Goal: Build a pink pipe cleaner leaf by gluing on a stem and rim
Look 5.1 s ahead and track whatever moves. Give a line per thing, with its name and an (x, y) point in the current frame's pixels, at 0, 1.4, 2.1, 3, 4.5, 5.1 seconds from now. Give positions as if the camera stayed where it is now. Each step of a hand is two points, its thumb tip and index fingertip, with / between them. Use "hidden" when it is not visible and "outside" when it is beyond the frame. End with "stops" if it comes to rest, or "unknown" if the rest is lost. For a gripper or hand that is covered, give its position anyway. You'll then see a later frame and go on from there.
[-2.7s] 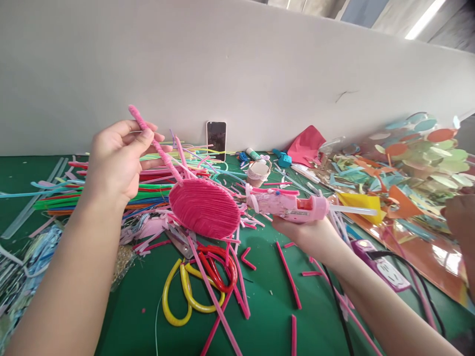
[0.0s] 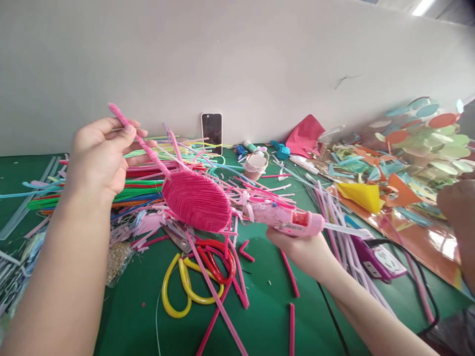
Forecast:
pink hot glue gun: (279, 215) (274, 222) (266, 228) (255, 235) (270, 226) (277, 220)
left hand: (138, 130)/(140, 127) (133, 135)/(136, 131) (132, 137)/(134, 133) stops
right hand: (273, 232)/(291, 236) (263, 234)/(277, 236) (258, 243)/(269, 244) (249, 247)/(250, 245) (262, 240)/(271, 241) (260, 228)/(266, 234)

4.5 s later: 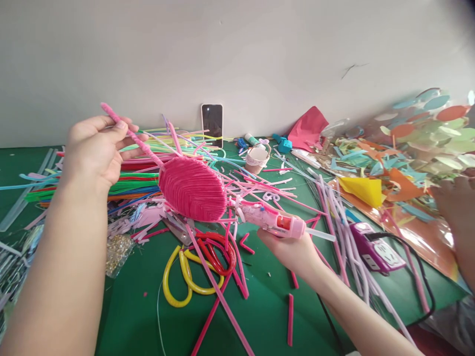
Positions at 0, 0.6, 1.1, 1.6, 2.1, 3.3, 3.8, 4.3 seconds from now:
pink hot glue gun: (270, 220) (278, 213) (273, 217) (270, 219) (268, 221) (254, 227) (258, 224) (264, 222)
right hand: (262, 233)/(271, 234) (260, 221)/(267, 227) (261, 228)/(272, 228) (260, 230)/(271, 230) (259, 233)/(265, 231) (249, 240)/(256, 240) (251, 237)/(253, 236) (256, 234)/(265, 233)

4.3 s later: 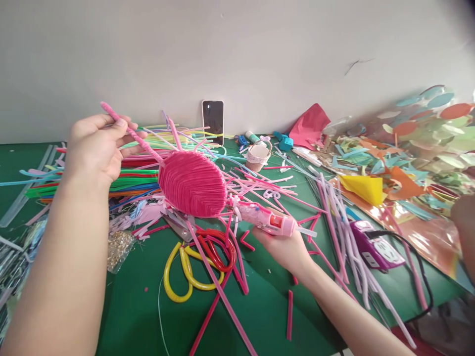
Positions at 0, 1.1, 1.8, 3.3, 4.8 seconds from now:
pink pipe cleaner leaf with stem: (191, 183) outside outside (57, 279) (63, 277)
pink hot glue gun: (265, 219) (268, 244) (264, 261) stops
long light pink pipe cleaner: (220, 289) (220, 289) (245, 286) (129, 222) (132, 227)
right hand: (257, 231)/(265, 230) (285, 249)/(276, 242) (224, 251)/(223, 256) (153, 218)/(147, 223) (149, 223)/(134, 233)

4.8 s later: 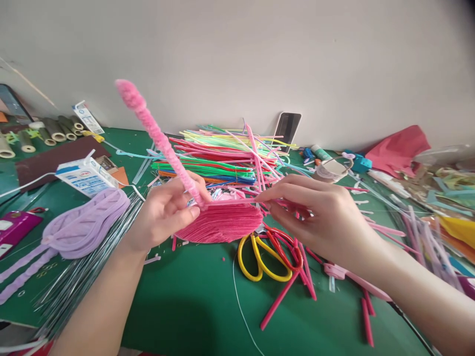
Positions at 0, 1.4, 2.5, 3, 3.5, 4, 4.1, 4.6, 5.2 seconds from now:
pink pipe cleaner leaf with stem: (217, 221) (213, 221) (226, 217) (231, 217) (224, 216) (219, 217) (220, 216) (218, 217) (209, 214)
long light pink pipe cleaner: (256, 201) (250, 202) (258, 201) (259, 198) (259, 202) (252, 203) (253, 202) (249, 206) (242, 202)
left hand: (202, 208)/(210, 204) (208, 191)/(214, 193) (213, 205)/(214, 200) (209, 205)/(227, 201) (201, 202)/(210, 199) (192, 201)/(203, 200) (191, 203)/(202, 199) (188, 202)/(195, 199) (199, 212)/(183, 194)
right hand: (271, 201)/(257, 205) (234, 201)/(219, 204) (235, 207)/(219, 200) (268, 199)/(246, 191) (287, 212)/(270, 206) (282, 212)/(260, 208) (286, 211)/(263, 208) (276, 219)/(258, 214) (269, 216)/(251, 207)

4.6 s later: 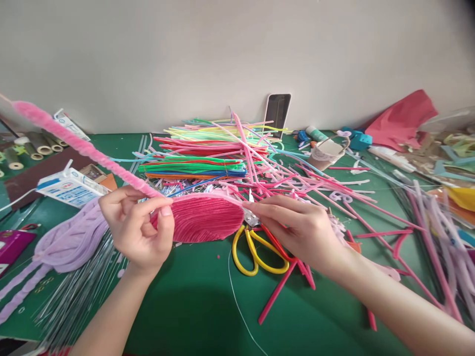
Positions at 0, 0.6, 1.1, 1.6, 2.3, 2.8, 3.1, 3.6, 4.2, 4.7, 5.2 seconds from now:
pink pipe cleaner leaf with stem: (200, 218) (194, 215) (192, 218) (188, 217) (186, 217) (184, 216) (184, 215) (184, 215) (183, 213) (180, 212) (179, 210)
long light pink pipe cleaner: (236, 202) (231, 197) (228, 203) (224, 203) (221, 203) (220, 202) (218, 201) (216, 199) (213, 195) (208, 191) (206, 188)
left hand: (166, 206)/(173, 202) (184, 214)/(162, 198) (186, 220)/(154, 208) (181, 221)/(146, 213) (178, 221)/(143, 215) (178, 220)/(140, 215) (177, 221)/(137, 212) (178, 218)/(141, 207) (173, 213)/(142, 205) (167, 207)/(138, 204) (163, 208)/(136, 204)
right hand: (263, 213)/(243, 210) (257, 210)/(237, 202) (253, 219)/(235, 209) (248, 222)/(227, 210) (241, 224)/(226, 213) (238, 221)/(223, 214) (237, 218)/(229, 214) (233, 224)/(230, 223) (232, 227)/(221, 215) (229, 229)/(218, 212) (228, 225)/(222, 218)

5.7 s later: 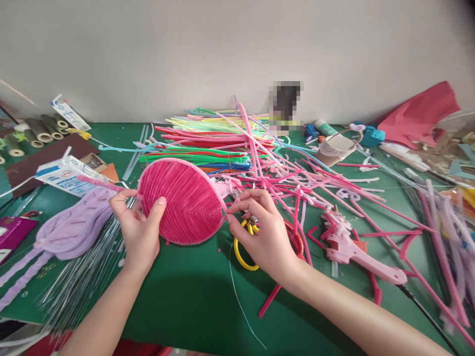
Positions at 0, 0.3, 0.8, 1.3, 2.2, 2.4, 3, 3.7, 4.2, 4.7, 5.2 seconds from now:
pink pipe cleaner leaf with stem: (181, 202) (180, 201) (179, 197) (210, 188) (231, 190) (243, 184) (277, 191) (263, 205) (265, 209) (244, 244) (239, 251)
long light pink pipe cleaner: (209, 181) (208, 179) (210, 170) (242, 145) (256, 151) (268, 142) (263, 121) (240, 149) (233, 161) (200, 217) (195, 223)
left hand: (165, 199)/(136, 195) (164, 199)/(135, 194) (159, 193)/(134, 193) (183, 192)/(161, 192) (200, 196)/(191, 191) (205, 195)/(200, 181) (205, 224)/(199, 175) (233, 236)/(212, 165) (211, 196)/(223, 195) (218, 201)/(224, 185) (215, 205)/(221, 194)
right hand: (232, 216)/(228, 214) (228, 217)/(226, 214) (232, 214)/(229, 213) (248, 220)/(263, 187) (261, 208)/(275, 189) (275, 200)/(289, 180) (336, 172)/(320, 143) (303, 181)/(292, 156) (302, 183)/(288, 161) (262, 209)/(239, 186) (258, 218)/(238, 176)

